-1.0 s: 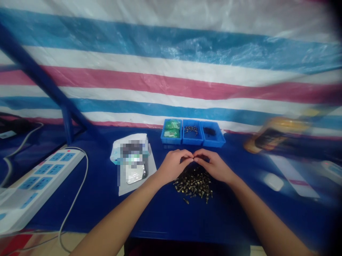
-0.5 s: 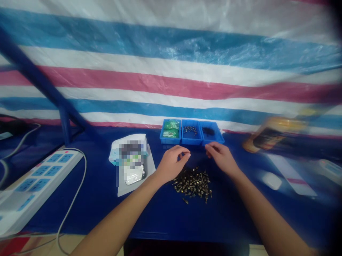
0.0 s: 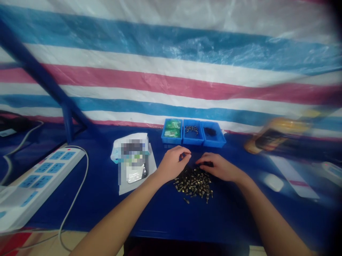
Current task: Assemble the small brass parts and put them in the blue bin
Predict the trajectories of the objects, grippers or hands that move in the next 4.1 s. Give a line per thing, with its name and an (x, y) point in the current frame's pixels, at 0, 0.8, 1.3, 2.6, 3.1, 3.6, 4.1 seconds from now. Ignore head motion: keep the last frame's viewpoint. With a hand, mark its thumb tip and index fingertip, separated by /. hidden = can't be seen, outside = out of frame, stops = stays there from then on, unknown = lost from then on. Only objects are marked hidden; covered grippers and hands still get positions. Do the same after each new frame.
left hand: (190, 156)/(192, 155) (194, 159)/(193, 164) (194, 159)/(194, 163) (190, 167)/(191, 167) (189, 166)/(191, 166) (187, 165)/(191, 166) (195, 163)/(195, 160)
right hand: (202, 166)/(196, 165) (198, 160)/(196, 158) (197, 160)/(193, 158) (196, 169)/(195, 169) (195, 167)/(193, 167) (196, 160)/(194, 160) (196, 159)/(195, 156)

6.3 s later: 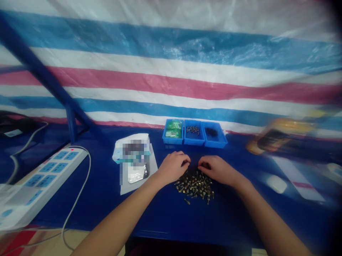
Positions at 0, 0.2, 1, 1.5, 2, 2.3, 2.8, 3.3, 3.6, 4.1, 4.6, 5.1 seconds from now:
left hand: (189, 163)/(191, 164) (189, 165)/(191, 165) (189, 164)/(190, 166) (189, 162)/(190, 165) (193, 157)/(197, 158) (192, 158)/(197, 155) (195, 162)/(198, 159) (195, 158)/(197, 153) (188, 157)/(192, 154) (189, 160)/(192, 159) (191, 160)/(195, 159) (195, 160)/(197, 166)
right hand: (200, 168)/(199, 169) (200, 166)/(197, 167) (201, 157)/(202, 159) (212, 144)/(214, 147) (197, 159)/(195, 160) (195, 163)/(192, 161) (198, 156)/(199, 159) (207, 146)/(207, 152) (203, 157)/(203, 154) (201, 164)/(199, 165) (201, 159)/(198, 160) (197, 160)/(195, 154)

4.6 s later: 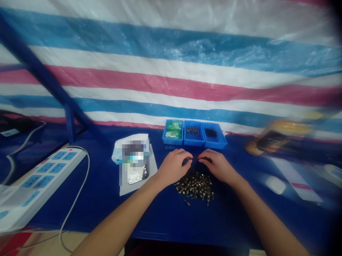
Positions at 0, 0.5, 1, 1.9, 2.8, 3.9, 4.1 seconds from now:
left hand: (191, 160)/(195, 159) (195, 161)/(197, 166) (196, 160)/(196, 164) (193, 158)/(194, 160) (186, 164)/(189, 163) (192, 160)/(193, 162) (191, 160)/(193, 161)
right hand: (201, 160)/(198, 160) (197, 160)/(195, 155) (198, 158)/(199, 159) (202, 151)/(202, 152) (198, 168)/(193, 170) (199, 159)/(193, 157) (199, 159)/(196, 158)

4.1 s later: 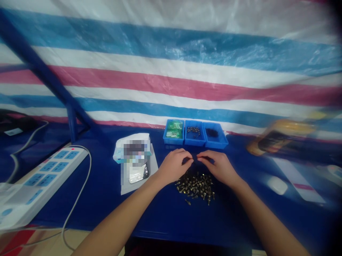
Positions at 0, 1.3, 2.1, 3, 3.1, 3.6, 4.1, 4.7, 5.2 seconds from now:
right hand: (200, 159)/(197, 158) (203, 153)/(208, 160) (205, 150)/(210, 162) (199, 158)/(199, 166) (200, 156)/(203, 166) (205, 160)/(202, 159) (197, 162)/(195, 162) (198, 161)/(197, 154) (201, 155)/(200, 163)

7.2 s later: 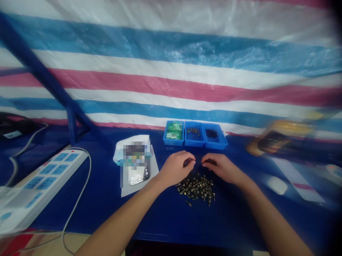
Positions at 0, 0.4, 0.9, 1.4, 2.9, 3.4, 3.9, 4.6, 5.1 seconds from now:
left hand: (193, 161)/(196, 162) (197, 163)/(197, 165) (196, 162)/(195, 165) (194, 159)/(194, 162) (192, 159)/(193, 162) (200, 164)/(198, 167) (194, 166)/(192, 170) (195, 161)/(195, 163) (194, 162)/(195, 164)
right hand: (204, 164)/(202, 165) (198, 164)/(197, 161) (197, 164)/(195, 164) (210, 147)/(212, 156) (211, 169)/(204, 170) (200, 160)/(196, 154) (196, 161)/(198, 166) (206, 152)/(209, 161) (213, 145)/(211, 145)

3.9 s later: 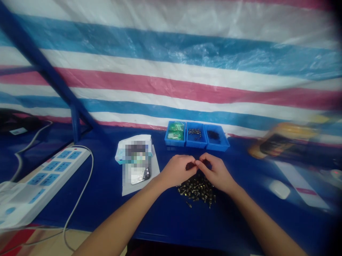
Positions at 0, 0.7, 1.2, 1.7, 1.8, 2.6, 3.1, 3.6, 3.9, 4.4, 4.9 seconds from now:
left hand: (196, 166)/(193, 170) (196, 162)/(197, 164) (195, 163)/(196, 165) (193, 168)/(193, 167) (193, 170)/(193, 168) (188, 168)/(193, 169) (185, 169)/(193, 169) (186, 167)/(192, 167) (185, 167)/(190, 167) stops
right hand: (198, 162)/(200, 167) (208, 153)/(211, 162) (215, 147)/(213, 146) (198, 172)/(198, 172) (198, 172)/(198, 171) (206, 165)/(200, 167) (204, 169)/(201, 170) (204, 167)/(200, 169) (202, 169)/(203, 171) (202, 167)/(211, 175) (201, 168)/(211, 175)

